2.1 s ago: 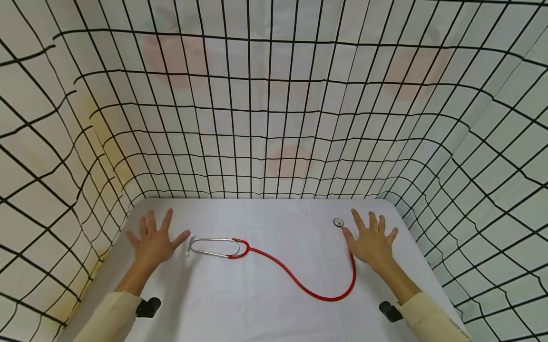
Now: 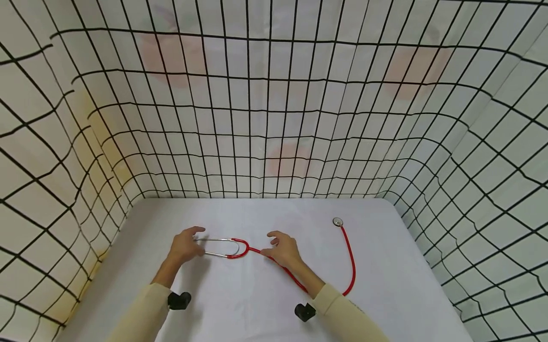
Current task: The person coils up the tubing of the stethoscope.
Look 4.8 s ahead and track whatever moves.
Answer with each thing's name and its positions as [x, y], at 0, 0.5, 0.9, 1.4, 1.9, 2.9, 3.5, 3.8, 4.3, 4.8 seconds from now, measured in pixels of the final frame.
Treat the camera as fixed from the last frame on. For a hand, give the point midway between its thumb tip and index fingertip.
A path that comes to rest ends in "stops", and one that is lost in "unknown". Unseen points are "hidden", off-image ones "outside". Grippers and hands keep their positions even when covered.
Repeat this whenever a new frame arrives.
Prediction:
red stethoscope: [258, 251] [258, 251] [258, 251] [258, 251] [259, 252] [265, 246] [277, 244] [281, 243] stops
left hand: [207, 241] [209, 243] [211, 246] [209, 247] [209, 251] [216, 251] [224, 247] [226, 244] [225, 241] [226, 239]
right hand: [269, 243] [265, 250] [270, 255] [270, 255] [272, 255] [278, 248] [290, 246] [294, 247] [297, 246] [302, 252]

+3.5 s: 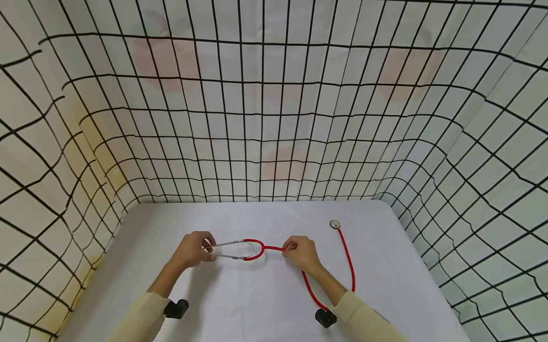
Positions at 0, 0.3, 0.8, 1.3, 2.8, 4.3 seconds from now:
red stethoscope: [273, 248] [277, 247] [280, 245] [280, 249] [279, 233] [289, 231]
left hand: [220, 252] [222, 249] [221, 246] [221, 244] [231, 243] [263, 241]
right hand: [287, 250] [291, 250] [294, 250] [299, 256] [295, 230] [268, 232]

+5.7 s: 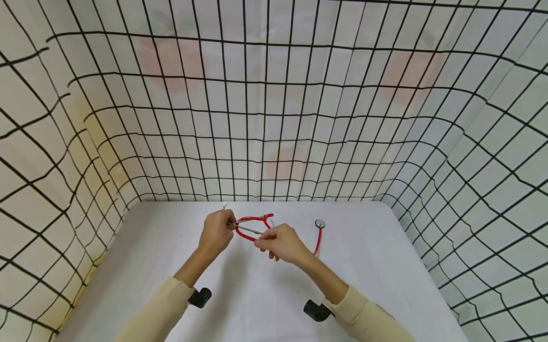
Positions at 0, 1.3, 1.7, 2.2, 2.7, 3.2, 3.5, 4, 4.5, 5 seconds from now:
red stethoscope: [259, 219] [290, 232] [279, 219] [260, 213] [256, 216] [261, 236] [278, 239] [287, 244] [289, 234] [281, 220]
left hand: [239, 225] [267, 240] [257, 227] [243, 221] [238, 223] [248, 238] [258, 241] [268, 244] [268, 237] [260, 225]
right hand: [260, 244] [283, 230] [269, 243] [259, 253] [258, 246] [266, 232] [275, 222] [279, 229] [276, 234] [271, 231]

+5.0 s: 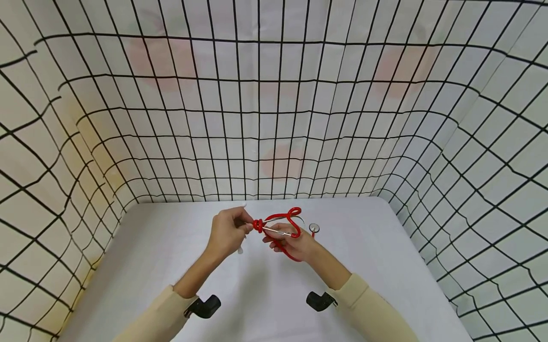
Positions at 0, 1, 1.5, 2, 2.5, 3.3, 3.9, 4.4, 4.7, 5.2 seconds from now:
red stethoscope: [277, 219] [257, 210] [256, 217] [258, 235] [282, 240] [285, 231] [263, 204] [246, 204] [248, 209] [252, 218]
left hand: [257, 224] [240, 215] [241, 220] [247, 232] [260, 239] [264, 232] [246, 206] [231, 209] [232, 212] [236, 221]
right hand: [268, 230] [264, 239] [264, 247] [268, 231] [273, 221] [275, 225] [267, 236] [270, 232] [262, 248] [267, 246]

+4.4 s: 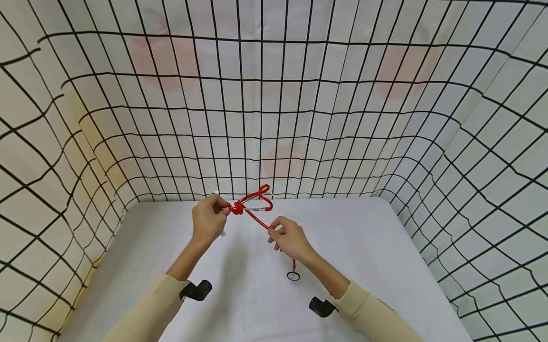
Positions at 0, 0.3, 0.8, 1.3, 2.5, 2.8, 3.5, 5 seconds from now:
red stethoscope: [248, 203] [250, 209] [254, 218] [269, 242] [281, 237] [277, 228] [265, 215] [268, 244]
left hand: [233, 208] [234, 212] [238, 220] [250, 238] [263, 234] [260, 228] [249, 215] [252, 239]
right hand: [272, 232] [264, 247] [269, 245] [276, 224] [278, 224] [280, 223] [270, 226] [279, 221]

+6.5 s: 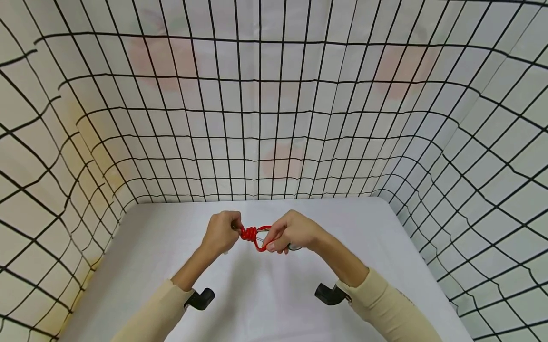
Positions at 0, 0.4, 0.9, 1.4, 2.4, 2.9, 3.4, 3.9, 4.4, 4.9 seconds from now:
red stethoscope: [256, 235] [269, 247] [282, 242] [273, 227] [264, 216] [265, 215] [267, 217] stops
left hand: [242, 230] [252, 242] [265, 238] [257, 227] [248, 217] stops
right hand: [270, 246] [281, 221] [286, 229] [279, 235] [277, 230] [276, 228] [274, 223] [281, 212] [283, 205] [287, 206]

